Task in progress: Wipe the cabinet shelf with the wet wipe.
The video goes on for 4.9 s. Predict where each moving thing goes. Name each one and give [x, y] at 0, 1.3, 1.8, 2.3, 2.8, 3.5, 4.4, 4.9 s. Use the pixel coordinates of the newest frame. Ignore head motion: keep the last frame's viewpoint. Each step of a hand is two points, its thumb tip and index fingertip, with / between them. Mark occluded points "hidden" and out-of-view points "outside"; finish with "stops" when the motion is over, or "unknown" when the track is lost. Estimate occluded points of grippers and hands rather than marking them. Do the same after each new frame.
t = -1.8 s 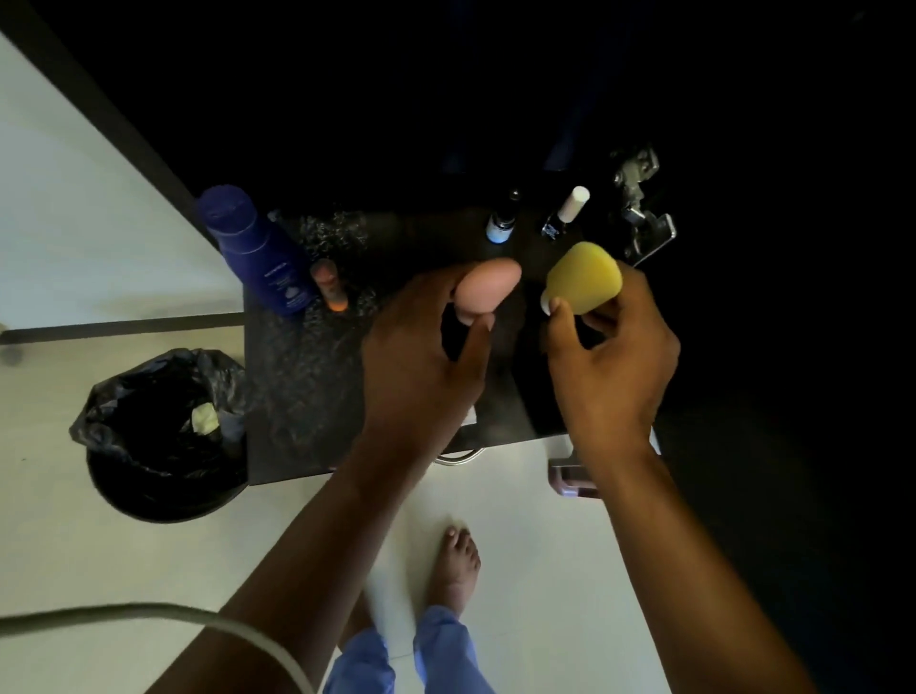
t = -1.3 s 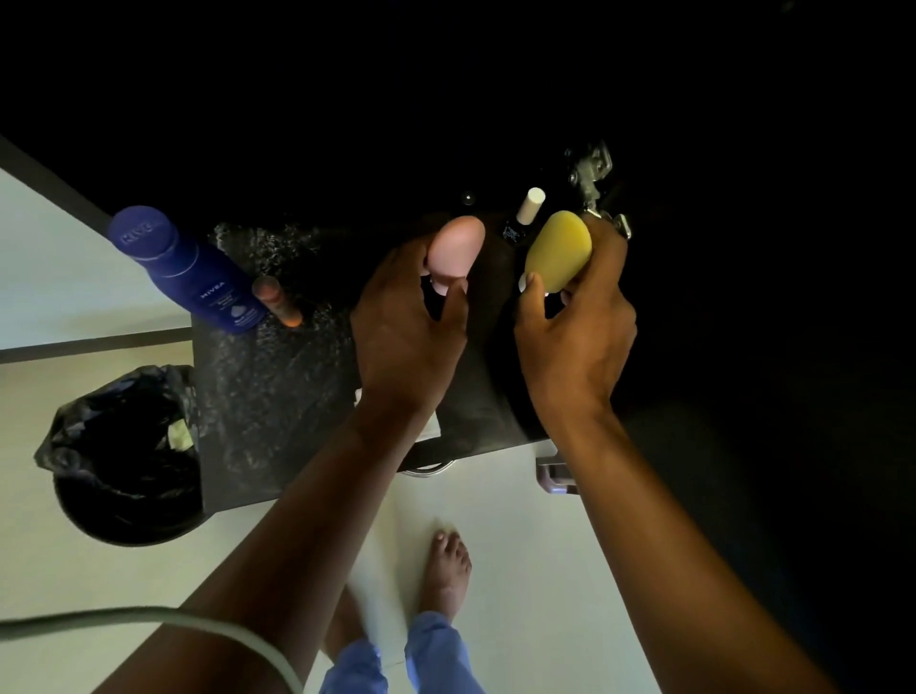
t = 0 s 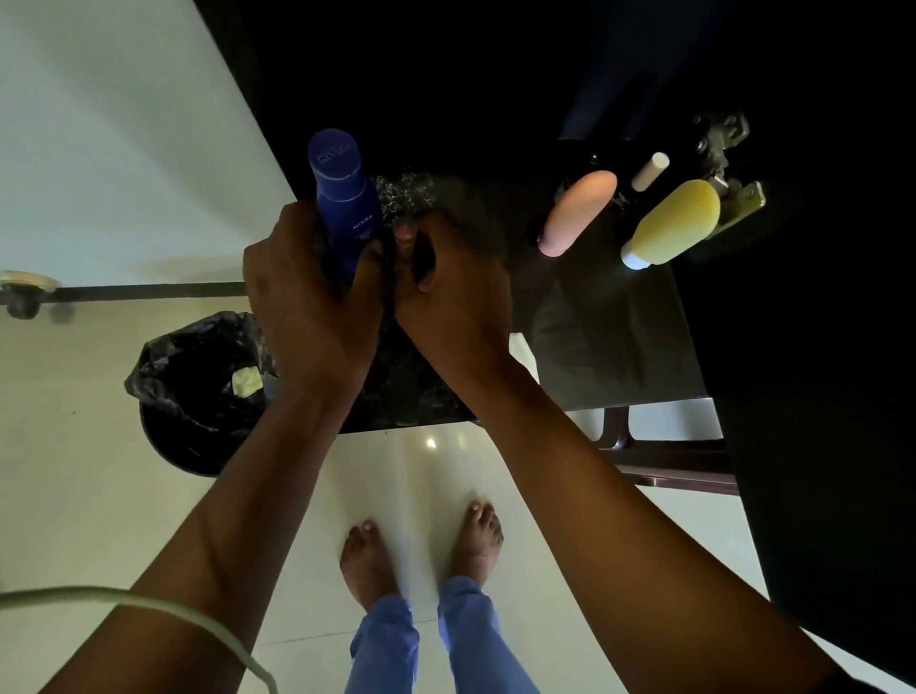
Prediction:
blue lotion bottle: [345, 200] [637, 260] stops
orange lip balm tube: [405, 240] [684, 294] stops
folded white wet wipe: [522, 355] [522, 355] [522, 355] [483, 331] [429, 184] [339, 150] [442, 173] [338, 182]
left hand: [370, 243]/[336, 224] [609, 312]/[590, 261] [435, 378]/[423, 322] [388, 380]/[343, 309] [351, 339]/[327, 278] [346, 325]/[327, 268] [371, 343]/[333, 271] [398, 362]/[274, 260]
right hand: [403, 234]/[410, 248] [682, 304]/[751, 260] [541, 398]/[543, 369] [449, 384]/[469, 331] [399, 232]/[432, 180] [333, 184]/[333, 155] [409, 218]/[446, 169] [341, 243]/[341, 182]

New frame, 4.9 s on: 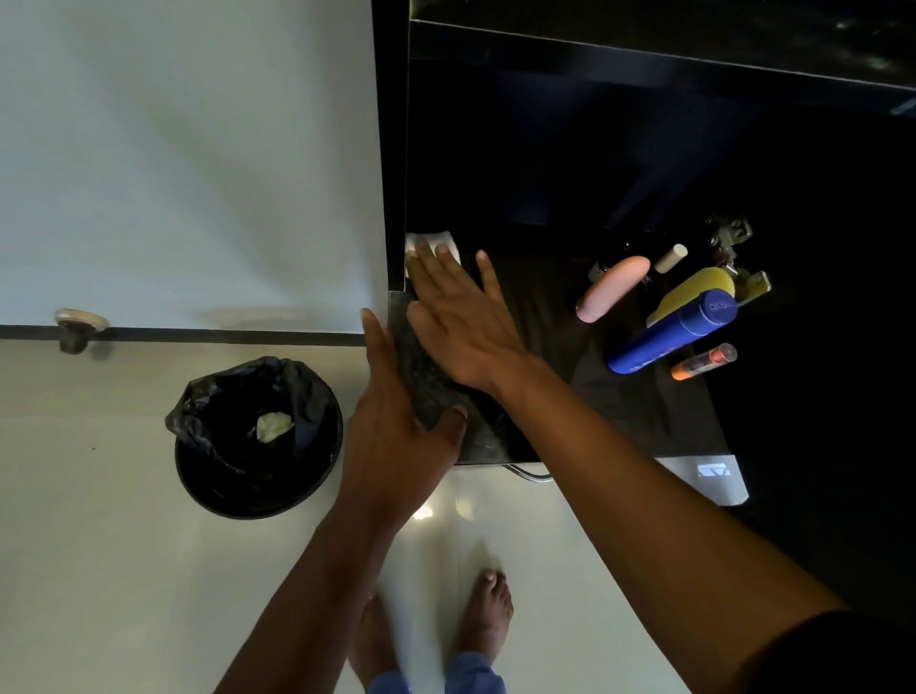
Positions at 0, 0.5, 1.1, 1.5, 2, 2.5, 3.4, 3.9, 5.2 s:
folded white wet wipe: [432, 252] [487, 283] [477, 332] [438, 331] [470, 296] [401, 308] [481, 367] [481, 426] [468, 449]
left hand: [463, 403]/[372, 310] [437, 412]/[369, 329] [361, 371]/[383, 340] [356, 372]/[389, 348] [355, 391]/[378, 360] [344, 387]/[377, 358] [343, 404]/[382, 374] [408, 442]/[386, 378] [375, 427]/[423, 335]
right hand: [419, 299]/[418, 251] [468, 325]/[476, 279] [459, 382]/[465, 333] [415, 389]/[427, 331] [439, 347]/[454, 301] [380, 356]/[384, 307] [458, 425]/[467, 367] [459, 501]/[464, 430] [440, 524]/[448, 449]

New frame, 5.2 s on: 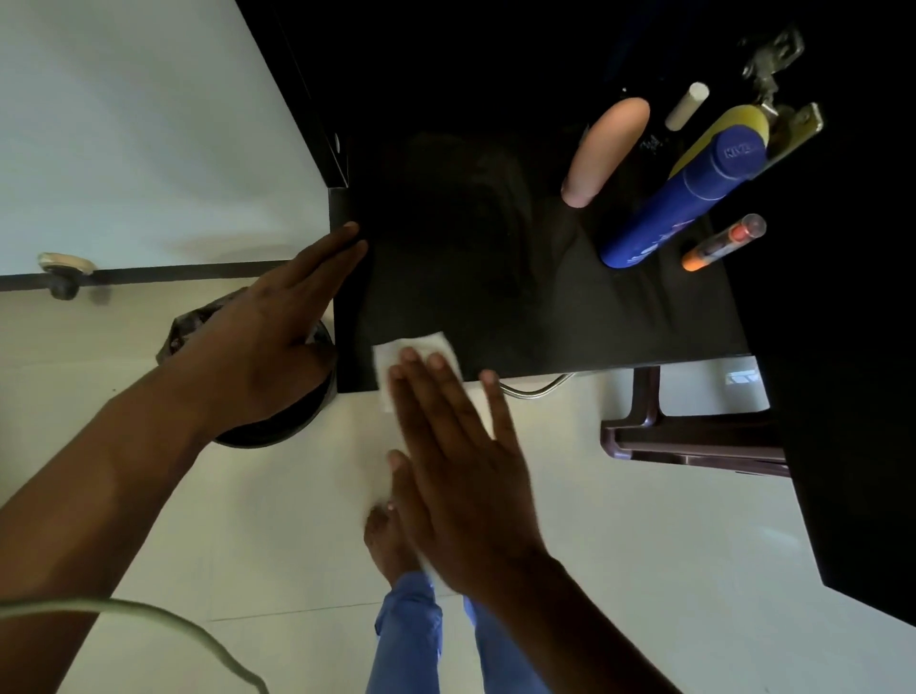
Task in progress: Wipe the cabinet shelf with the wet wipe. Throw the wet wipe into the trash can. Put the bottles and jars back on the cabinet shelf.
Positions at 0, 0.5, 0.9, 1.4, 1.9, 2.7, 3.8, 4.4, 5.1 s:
folded white wet wipe: [415, 366] [413, 366] [427, 199] [513, 177] [644, 323] [438, 201] [233, 341] [272, 356] [272, 356]
left hand: [322, 349]/[364, 237] [323, 314]/[360, 239] [361, 275]/[347, 204] [414, 291]/[405, 221] [494, 338]/[483, 252] [437, 342]/[387, 255] [398, 418]/[398, 388] [414, 361]/[414, 314] [577, 199]/[538, 127]
right hand: [402, 449]/[406, 368] [375, 446]/[397, 365] [381, 256]/[413, 196] [447, 228]/[502, 171] [590, 379]/[637, 317] [423, 240]/[430, 205] [153, 331]/[129, 322] [385, 289]/[375, 275] [677, 279]/[717, 255]

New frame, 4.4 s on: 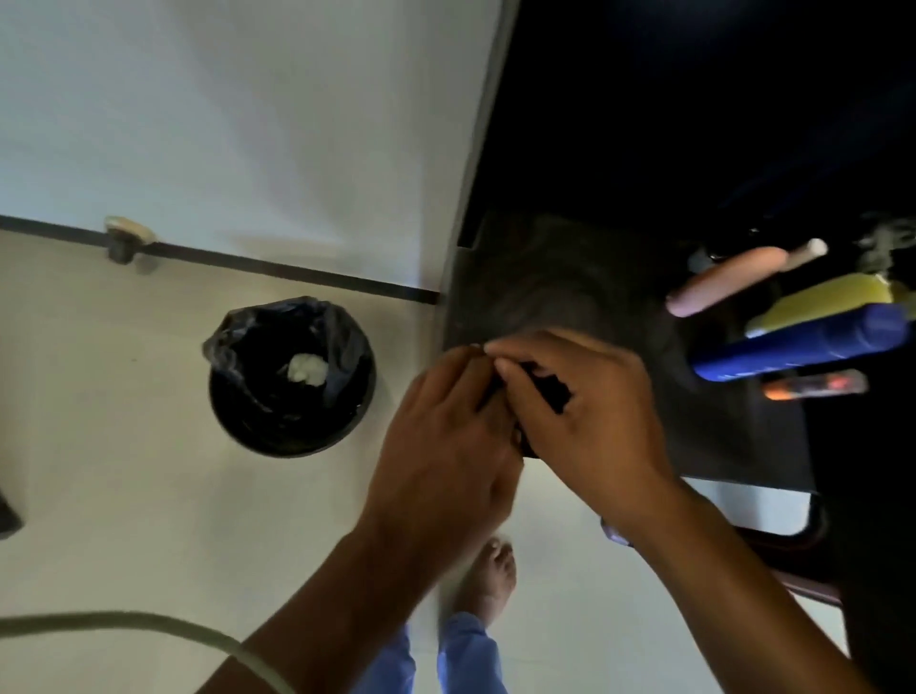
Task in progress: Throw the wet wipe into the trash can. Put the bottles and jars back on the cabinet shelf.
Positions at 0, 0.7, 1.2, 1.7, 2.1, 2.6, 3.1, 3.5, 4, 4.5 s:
pink squeeze bottle: [727, 280] [727, 280] [728, 277] [723, 275] [723, 279] outside hidden hidden hidden hidden
yellow squeeze bottle: [820, 302] [820, 302] [820, 302] [830, 297] [840, 298] outside hidden hidden hidden hidden
left hand: [511, 432]/[519, 387] [700, 319]/[674, 245] [735, 309]/[712, 261] [724, 298]/[707, 259] [720, 303]/[710, 259] outside unknown
right hand: [509, 362]/[498, 345] [780, 414]/[822, 401] [835, 382]/outside [845, 333]/[892, 285] [875, 307]/[915, 296] outside unknown

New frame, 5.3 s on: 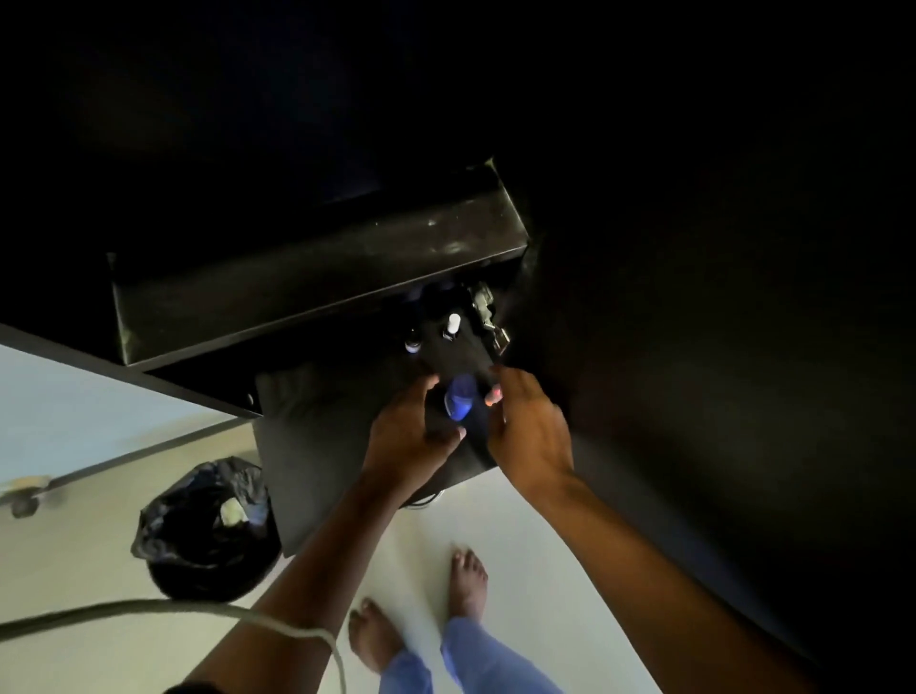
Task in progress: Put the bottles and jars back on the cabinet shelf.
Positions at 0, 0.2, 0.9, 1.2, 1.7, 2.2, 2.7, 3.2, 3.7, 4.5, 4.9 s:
blue lotion bottle: [459, 396] [458, 396] [379, 384] [320, 397] [305, 399] [328, 398] [315, 222] [341, 185] stops
orange lip balm tube: [494, 395] [470, 385] [386, 350] [348, 335] [350, 339] hidden hidden hidden [348, 343] stops
pale blue nail polish with black cap: [414, 341] [414, 341] [414, 341] [414, 341] [414, 341] [414, 341] [414, 341] [414, 341] [414, 341] [414, 344] [413, 364]
black nail polish with white cap: [452, 326] [452, 326] [452, 326] [452, 326] [452, 326] [452, 326] [452, 326] [452, 326] [452, 326] [453, 331] [474, 344]
left hand: [464, 435]/[439, 379] [469, 427]/[448, 380] [405, 404]/[380, 373] [349, 414]/[322, 386] [337, 418]/[307, 389] [361, 430]/[323, 410] [296, 275]/[257, 216] [332, 267]/[292, 188] [412, 370]/[407, 355] [421, 348]/[408, 334] [423, 383]/[410, 359]
right hand: [500, 415]/[493, 377] [491, 419]/[487, 375] [416, 380]/[411, 370] [342, 351]/[341, 339] [338, 363]/[335, 331] [341, 438]/[332, 407] [342, 262]/[321, 206] [358, 214]/[357, 158] [478, 340]/[466, 326] [455, 343]/[455, 334] [469, 356]/[468, 354]

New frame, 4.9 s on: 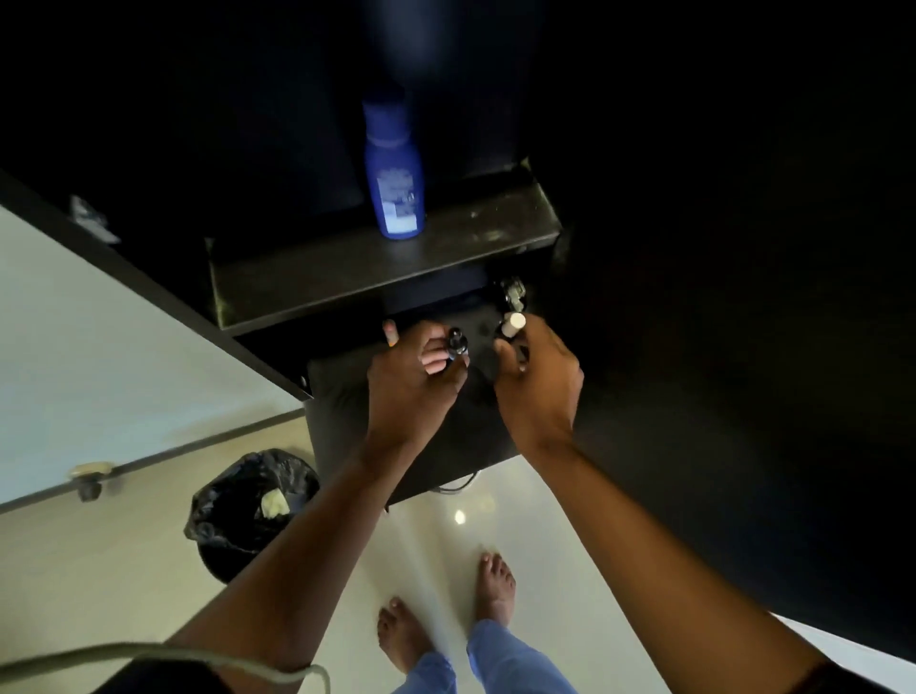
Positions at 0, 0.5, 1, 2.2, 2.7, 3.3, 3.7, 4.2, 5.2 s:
pale blue nail polish with black cap: [457, 345] [441, 67] hidden hidden hidden hidden hidden hidden hidden
black nail polish with white cap: [511, 328] [681, 1] hidden hidden hidden hidden hidden hidden hidden
black mirrored cabinet door: [751, 358] [751, 358] [751, 358] [751, 358] [751, 358] [751, 358] outside outside outside
left hand: [464, 363]/[453, 341] [478, 145]/[442, 14] unknown
right hand: [506, 338]/[505, 337] [622, 106]/outside unknown

